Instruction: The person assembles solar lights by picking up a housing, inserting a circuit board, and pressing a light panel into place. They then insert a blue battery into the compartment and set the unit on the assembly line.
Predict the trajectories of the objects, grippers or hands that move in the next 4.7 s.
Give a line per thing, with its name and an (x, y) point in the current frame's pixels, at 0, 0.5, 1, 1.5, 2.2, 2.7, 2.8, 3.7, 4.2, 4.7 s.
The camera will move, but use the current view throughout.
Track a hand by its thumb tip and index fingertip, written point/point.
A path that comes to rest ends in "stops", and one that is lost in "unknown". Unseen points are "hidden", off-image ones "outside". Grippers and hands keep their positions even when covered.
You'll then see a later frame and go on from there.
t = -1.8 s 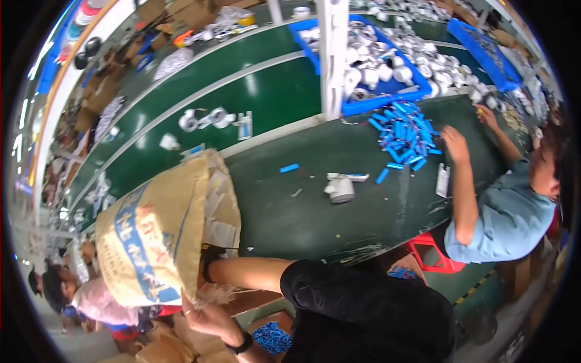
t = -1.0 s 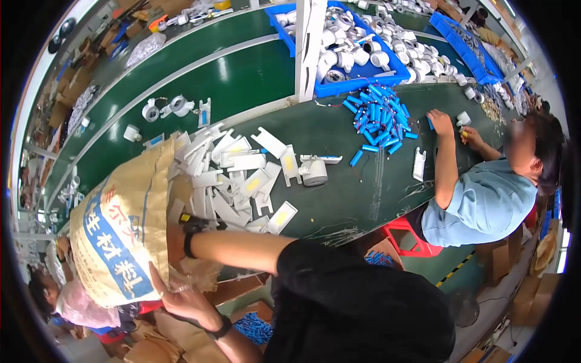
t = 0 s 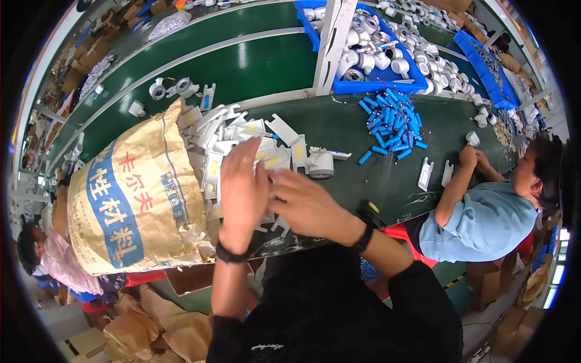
white round housing with grey rim: (320, 164) (332, 130) (337, 118) stops
blue cylindrical battery: (277, 136) (277, 136) (281, 134) (278, 132) (329, 145) hidden hidden hidden hidden hidden
pile of blue batteries: (393, 123) (393, 123) (393, 123) (393, 123) (393, 123) (395, 118) (398, 117) (421, 118) (415, 115) (415, 115)
white plastic cover: (299, 152) (299, 152) (299, 152) (299, 152) (299, 152) (299, 152) (299, 152) (299, 152) (318, 150) (333, 198)
white plastic cover: (291, 209) (291, 209) (291, 209) (291, 209) (291, 209) (291, 205) (291, 204) (282, 205) (287, 208) (303, 204)
left hand: (253, 167)/(257, 140) (254, 142)/(260, 135) (261, 144)/(267, 134) (275, 135)/(280, 125) (321, 150)/(317, 134) (290, 222)/(290, 203) (287, 220)/(289, 202) (272, 221)/(275, 206) (279, 222)/(284, 208) (328, 193)/(330, 176)
right hand: (276, 211)/(265, 192) (332, 144)/(339, 117) (365, 148)/(371, 131) (333, 135)/(343, 111) (342, 148)/(332, 143) (364, 129)/(374, 111) (371, 124)/(378, 108) (382, 120)/(387, 104) (315, 175)/(312, 160) (334, 210)/(334, 196)

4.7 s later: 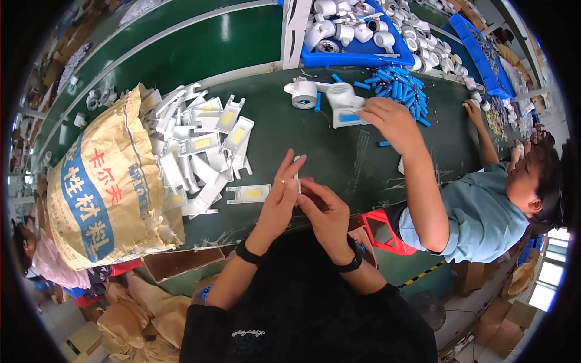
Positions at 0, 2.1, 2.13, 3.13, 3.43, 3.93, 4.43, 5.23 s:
white plastic cover: (297, 184) (282, 182) (282, 182) (387, 168) (403, 166) stops
white plastic cover: (250, 193) (250, 193) (250, 193) (250, 193) (250, 193) (260, 202) (253, 197) (252, 191)
left hand: (293, 177)/(298, 158) (274, 172)/(278, 165) (275, 172)/(278, 165) (387, 164)/(380, 160) (295, 191)/(296, 171) (262, 207)/(267, 184) (272, 210)/(265, 165) (254, 191)/(257, 166)
right hand: (300, 197)/(300, 181) (295, 205)/(289, 196) (295, 203)/(288, 195) (413, 190)/(411, 188) (385, 198)/(386, 197) (327, 176)/(334, 188) (279, 197)/(275, 211) (275, 211)/(267, 208)

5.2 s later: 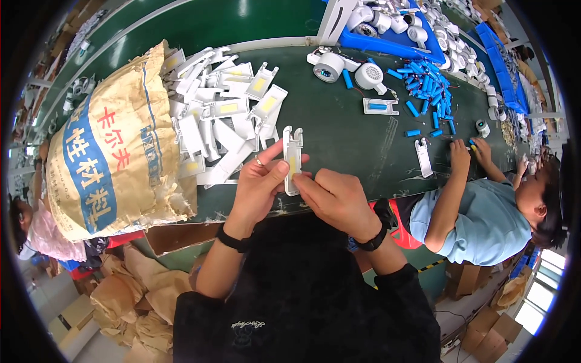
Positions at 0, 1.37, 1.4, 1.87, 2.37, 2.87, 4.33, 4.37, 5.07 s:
white plastic cover: (292, 161) (416, 158) (416, 158) (416, 158) (416, 158) (416, 158) hidden hidden hidden
white plastic cover: (269, 103) (276, 115) (276, 116) (289, 155) (282, 149) (287, 151) (320, 169) (319, 168) (324, 198)
left hand: (284, 163)/(287, 138) (270, 124)/(270, 103) (269, 128)/(271, 107) (286, 163)/(267, 111) (272, 160)/(278, 126) (276, 158)/(278, 131) (313, 171)/(317, 152) (313, 168)/(318, 150) (313, 200)/(326, 180)
right hand: (304, 186)/(298, 182) (347, 157)/(344, 166) (345, 155)/(340, 162) (304, 152)/(294, 162) (297, 152)/(294, 162) (302, 178)/(294, 170) (324, 188)/(323, 180) (325, 187)/(324, 180) (331, 226)/(328, 223)

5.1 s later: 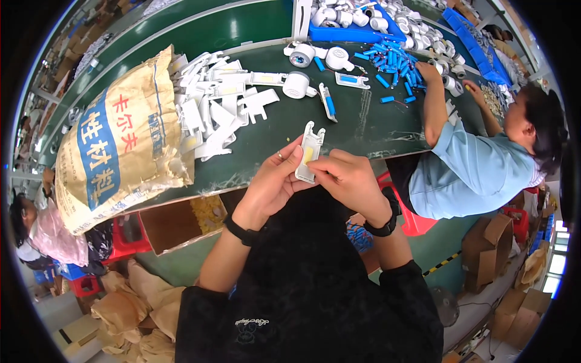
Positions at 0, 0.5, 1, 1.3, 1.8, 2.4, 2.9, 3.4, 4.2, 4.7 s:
white plastic cover: (310, 152) (319, 179) (406, 116) stops
white plastic cover: (268, 79) (268, 79) (268, 79) (268, 79) (268, 79) (279, 74) (286, 131) (272, 126) (287, 129) (394, 114)
white round housing with wired battery cover: (296, 86) (296, 86) (296, 86) (301, 83) (315, 75) (317, 68) stops
left hand: (296, 147)/(309, 137) (311, 177)/(324, 165) (388, 134)/(380, 125) (323, 101)/(310, 82) (324, 73)/(306, 70) (278, 89)/(272, 76) (283, 142)/(285, 120) (263, 131)/(267, 116) (278, 136)/(281, 126) (380, 128)/(372, 117)
right hand: (317, 171)/(313, 165) (333, 171)/(334, 169) (418, 171)/(415, 178) (393, 137)/(388, 156) (323, 115)/(321, 117) (310, 96)/(306, 101) (288, 129)/(289, 145) (291, 147)/(290, 138) (297, 144)/(296, 135) (396, 153)/(401, 151)

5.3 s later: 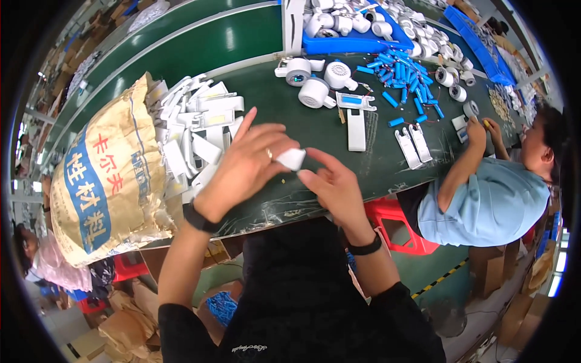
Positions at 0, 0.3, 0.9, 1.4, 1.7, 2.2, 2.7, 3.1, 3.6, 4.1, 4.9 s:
white plastic cover: (290, 159) (266, 173) (252, 189) (261, 191) (334, 185) (397, 147) stops
white plastic cover: hidden (243, 136) (243, 136) (243, 136) (243, 136) (243, 136) (252, 132) (252, 170) (240, 185) (244, 190) (316, 179)
left hand: (280, 165)/(292, 143) (258, 183)/(263, 149) (253, 197)/(255, 165) (263, 198)/(267, 168) (335, 190)/(336, 172) (308, 174)/(301, 155) (245, 149)/(246, 131) (238, 173)/(232, 144) (226, 177)/(240, 158) (237, 181)/(247, 162) (310, 169)/(316, 161)
right hand: (304, 173)/(303, 159) (292, 197)/(282, 181) (278, 212)/(266, 207) (283, 208)/(277, 203) (386, 161)/(384, 159) (417, 184)/(411, 195) (320, 181)/(317, 190) (268, 175)/(269, 166) (266, 206)/(254, 198) (263, 210)/(255, 204) (356, 174)/(354, 179)

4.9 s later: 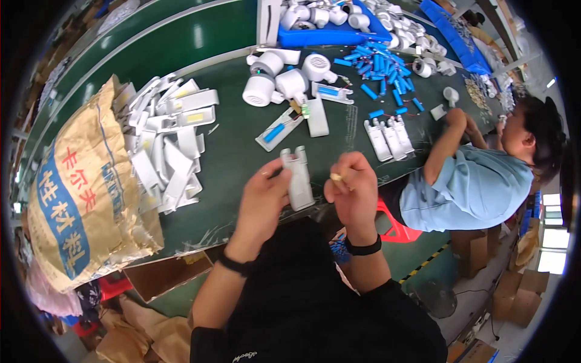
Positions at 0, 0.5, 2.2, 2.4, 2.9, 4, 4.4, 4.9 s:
white plastic cover: (298, 179) (369, 142) (369, 142) (369, 142) (369, 142) (369, 142) hidden hidden
white plastic cover: (194, 117) (194, 117) (229, 202) (231, 202) (242, 197) (359, 157) stops
white plastic cover: (198, 101) (198, 101) (198, 101) (198, 101) (198, 101) (198, 101) (202, 98) (242, 183)
left hand: (291, 169)/(295, 159) (272, 142)/(269, 116) (220, 213)/(220, 181) (220, 212)/(221, 181) (232, 205)/(234, 176) (227, 125)/(221, 103) (192, 102)/(192, 96) (226, 201)/(202, 148)
right hand: (339, 171)/(338, 176) (374, 167)/(369, 188) (249, 227)/(239, 221) (245, 221)/(238, 217) (257, 216)/(249, 211) (369, 181)/(363, 191) (316, 181)/(315, 199) (259, 184)/(259, 192)

